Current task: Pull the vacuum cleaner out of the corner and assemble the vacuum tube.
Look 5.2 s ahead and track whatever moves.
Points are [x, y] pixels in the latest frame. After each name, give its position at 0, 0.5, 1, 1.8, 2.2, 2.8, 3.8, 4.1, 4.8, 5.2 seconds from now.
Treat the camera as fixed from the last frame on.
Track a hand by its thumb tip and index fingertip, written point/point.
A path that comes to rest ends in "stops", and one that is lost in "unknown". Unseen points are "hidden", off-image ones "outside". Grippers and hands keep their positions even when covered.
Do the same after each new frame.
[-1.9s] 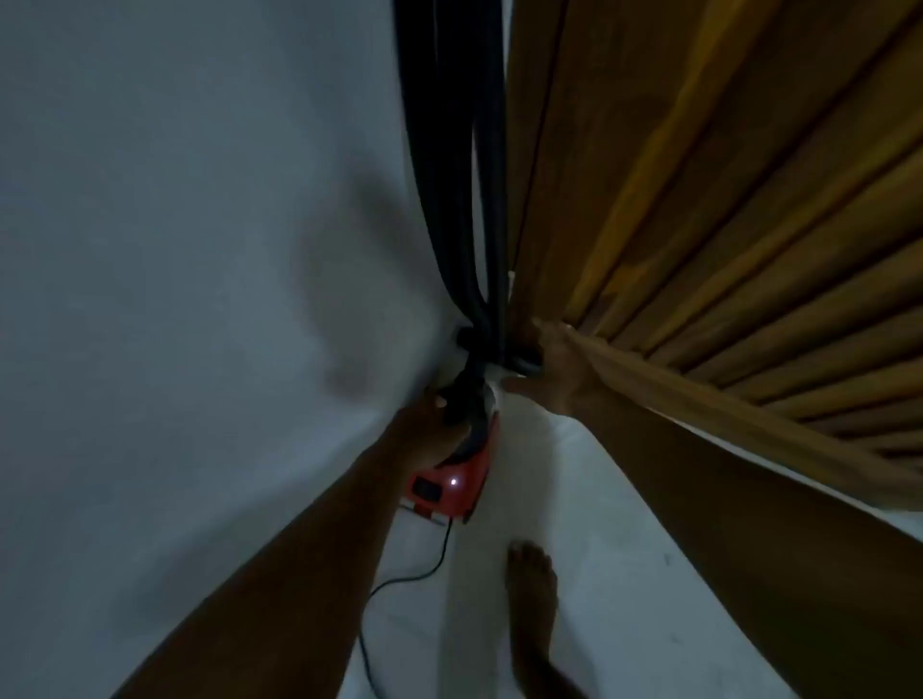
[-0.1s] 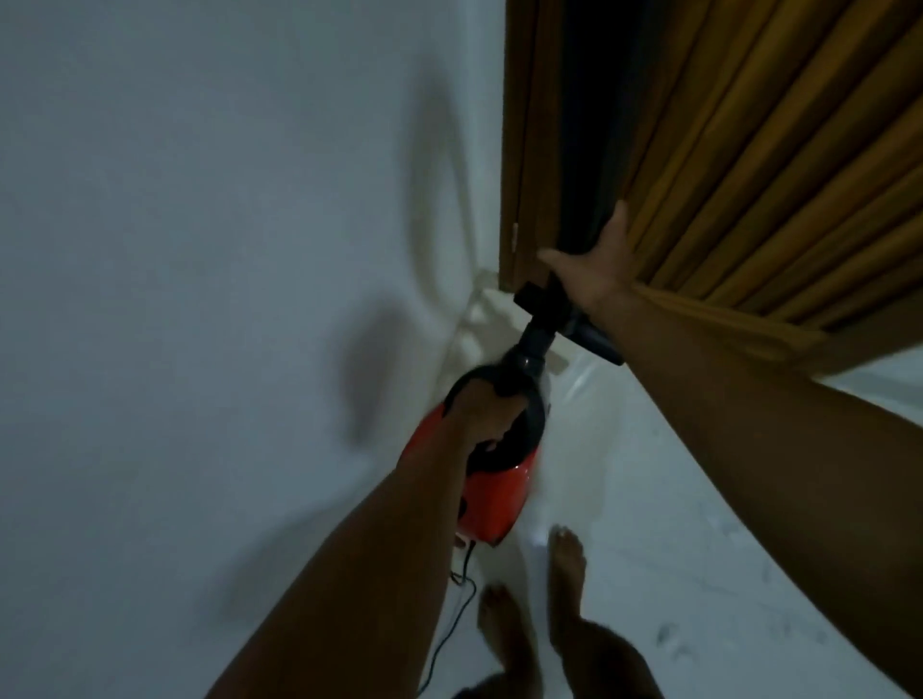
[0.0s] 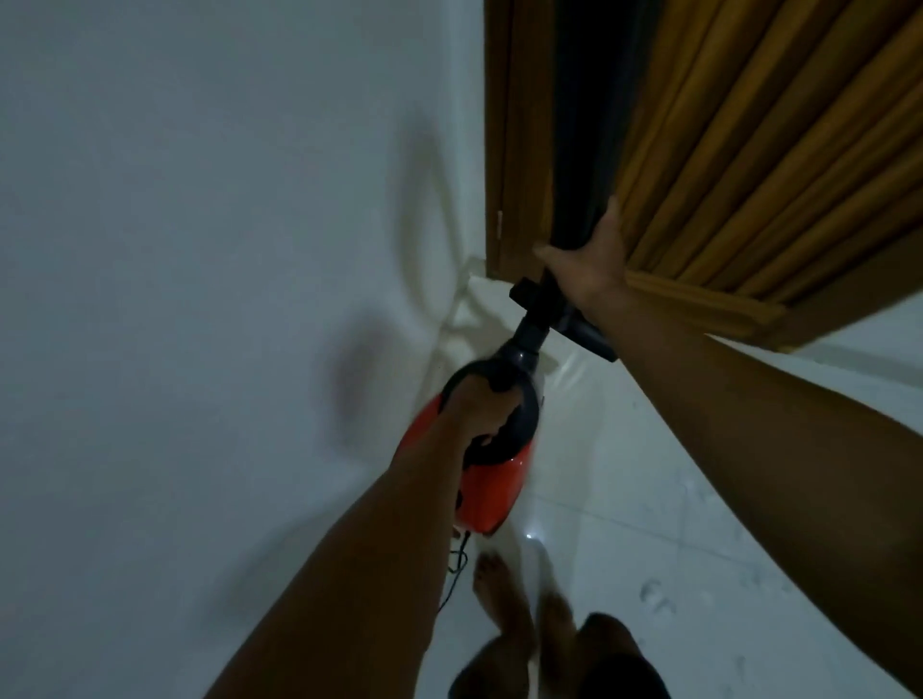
red and black vacuum cleaner body: [483, 444] outside hidden hidden hidden hidden outside outside outside outside
black vacuum tube with hose and floor nozzle: [581, 209] [774, 529] outside hidden hidden hidden outside outside outside outside
left hand: [518, 390]/[516, 395] outside outside outside unknown
right hand: [537, 246]/[590, 197] [665, 581]/[783, 491] outside unknown

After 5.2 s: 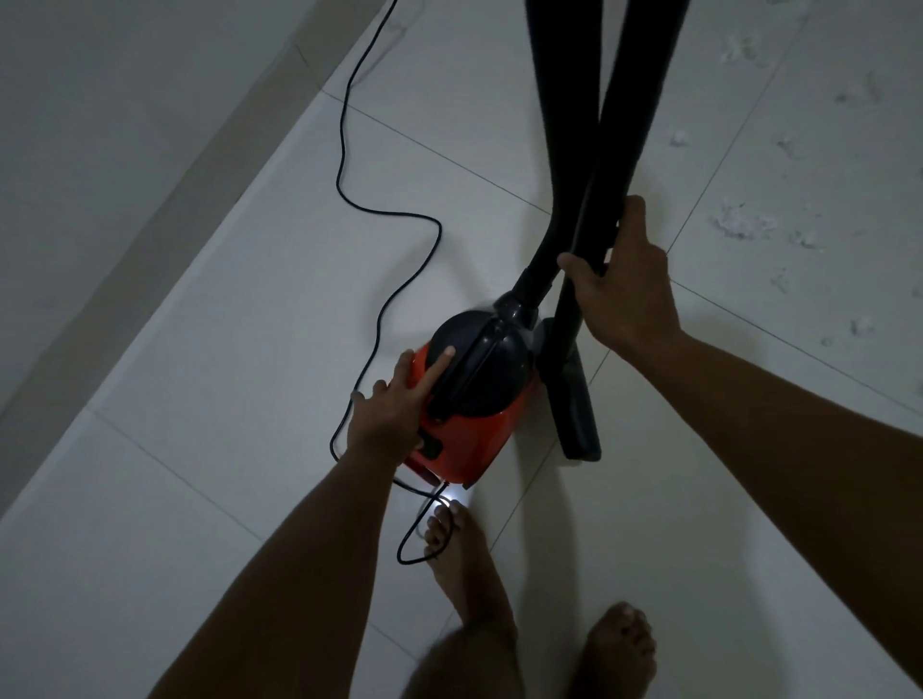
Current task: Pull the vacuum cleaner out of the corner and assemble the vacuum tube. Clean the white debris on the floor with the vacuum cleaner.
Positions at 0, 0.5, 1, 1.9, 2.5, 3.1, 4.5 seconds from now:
black vacuum tube with hose and floor nozzle: [609, 187] [675, 47] outside hidden hidden hidden outside
left hand: [428, 444]/[444, 350] [614, 168]/[541, 45] outside unknown
right hand: [567, 252]/[601, 212] [596, 238]/[626, 208] [819, 45]/outside unknown

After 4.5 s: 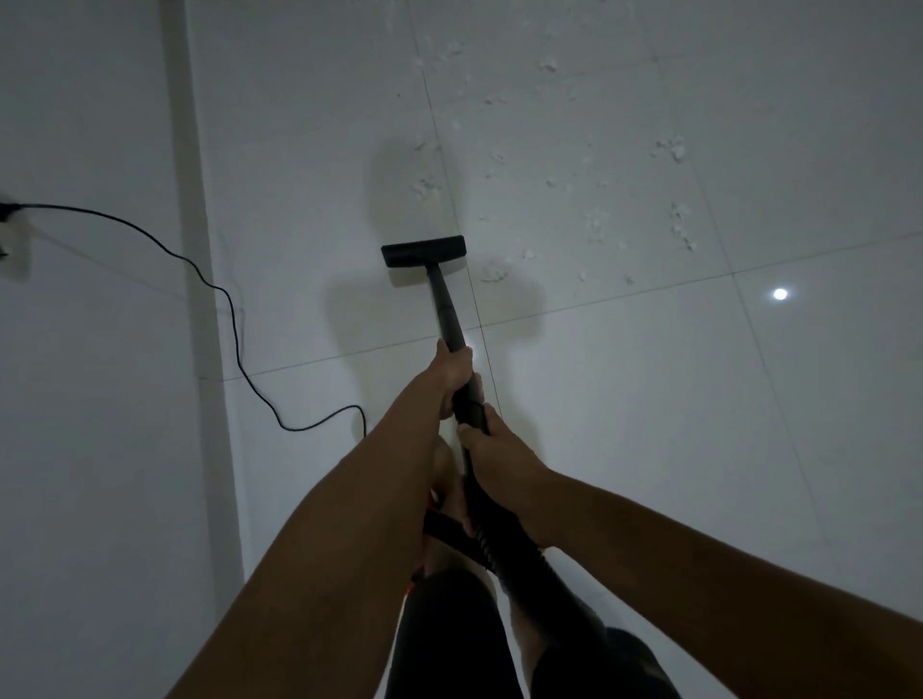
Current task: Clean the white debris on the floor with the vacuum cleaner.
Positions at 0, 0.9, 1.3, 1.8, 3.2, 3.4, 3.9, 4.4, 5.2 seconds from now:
black vacuum tube with hose and floor nozzle: [463, 382] [481, 448] [482, 441] [498, 462] [487, 434] [480, 412] [464, 355] [460, 325] [459, 296]
left hand: [470, 356]/[459, 346] [481, 406]/[465, 391] [493, 433]/[469, 407] [509, 462]/[480, 435] [496, 436]/[468, 413] [490, 417]/[464, 396] [473, 365]/[450, 345] [470, 324]/[446, 307] [470, 309]/[447, 292]
right hand: [461, 427]/[460, 397] [481, 519]/[479, 478] [487, 521]/[487, 490] [510, 550]/[507, 517] [497, 510]/[497, 481] [489, 488]/[494, 459] [469, 427]/[480, 398] [464, 385]/[470, 361] [469, 360]/[479, 335]

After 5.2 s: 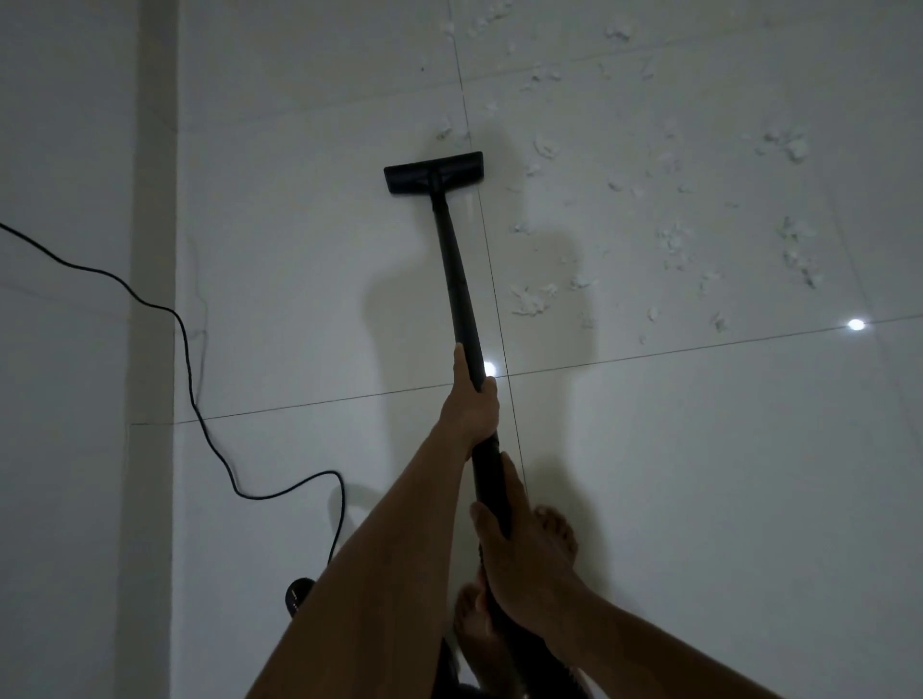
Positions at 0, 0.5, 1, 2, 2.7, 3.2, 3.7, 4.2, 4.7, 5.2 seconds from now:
black vacuum tube with hose and floor nozzle: [473, 360] [481, 296] [468, 249] [406, 107] [421, 57] [409, 18] outside outside outside outside
left hand: [491, 377]/[458, 345] [495, 311]/[461, 281] [485, 264]/[446, 235] [428, 140]/[400, 119] [443, 101]/[413, 84] [429, 60]/[399, 47] [400, 15]/[374, 4] outside outside outside
right hand: [479, 493]/[502, 438] [488, 404]/[507, 358] [468, 337]/[485, 298] [388, 144]/[415, 123] [402, 79]/[425, 73] [388, 34]/[402, 22] outside outside outside outside

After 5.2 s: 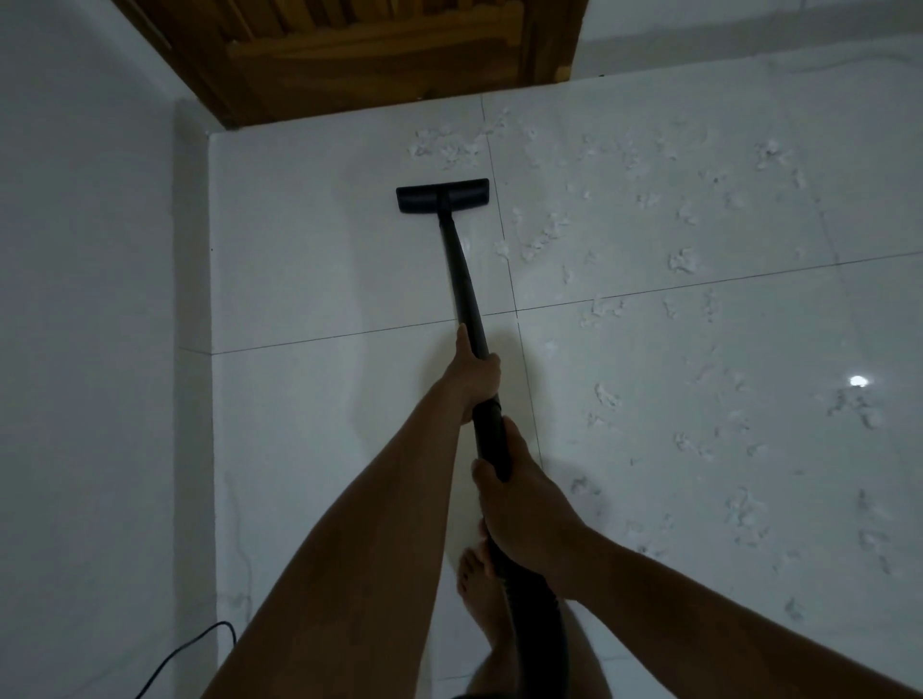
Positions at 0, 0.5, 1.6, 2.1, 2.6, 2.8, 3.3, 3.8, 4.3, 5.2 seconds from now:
black vacuum tube with hose and floor nozzle: [479, 352] [482, 295] [489, 289] [498, 274] [488, 243] [483, 236] [477, 269] [486, 260] [495, 225] [483, 213]
left hand: [495, 355]/[459, 323] [498, 313]/[464, 282] [504, 305]/[471, 275] [511, 289]/[480, 259] [501, 259]/[473, 229] [496, 253]/[470, 224] [492, 288]/[460, 259] [499, 277]/[467, 248] [506, 243]/[477, 215] [494, 242]/[467, 213]
right hand: [476, 456]/[496, 403] [483, 390]/[500, 343] [491, 387]/[511, 342] [492, 362]/[510, 318] [482, 321]/[500, 282] [474, 314]/[494, 275] [470, 351]/[487, 315] [483, 337]/[494, 298] [484, 298]/[501, 258] [464, 281]/[483, 241]

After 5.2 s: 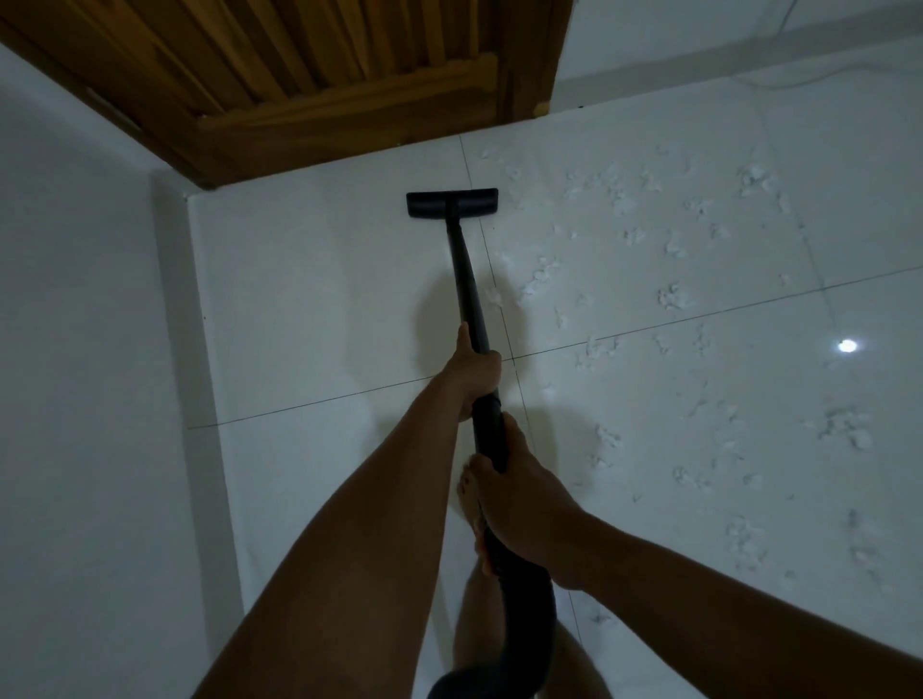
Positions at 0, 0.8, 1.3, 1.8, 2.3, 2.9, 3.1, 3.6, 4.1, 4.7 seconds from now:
black vacuum tube with hose and floor nozzle: [480, 349] [441, 309] [455, 322] [460, 335] [468, 385] [466, 433] [467, 457] [485, 581] outside outside
left hand: [492, 360]/[463, 323] [452, 312]/[425, 287] [463, 323]/[432, 298] [471, 335]/[440, 308] [476, 375]/[444, 351] [471, 417]/[441, 397] [473, 441]/[444, 418] [493, 559]/[461, 526] outside/[506, 655] outside
right hand: [471, 457]/[485, 400] [439, 393]/[452, 349] [454, 406]/[467, 363] [468, 419]/[479, 375] [478, 475]/[488, 429] [480, 530]/[490, 484] [484, 563]/[496, 509] outside/[515, 640] outside outside

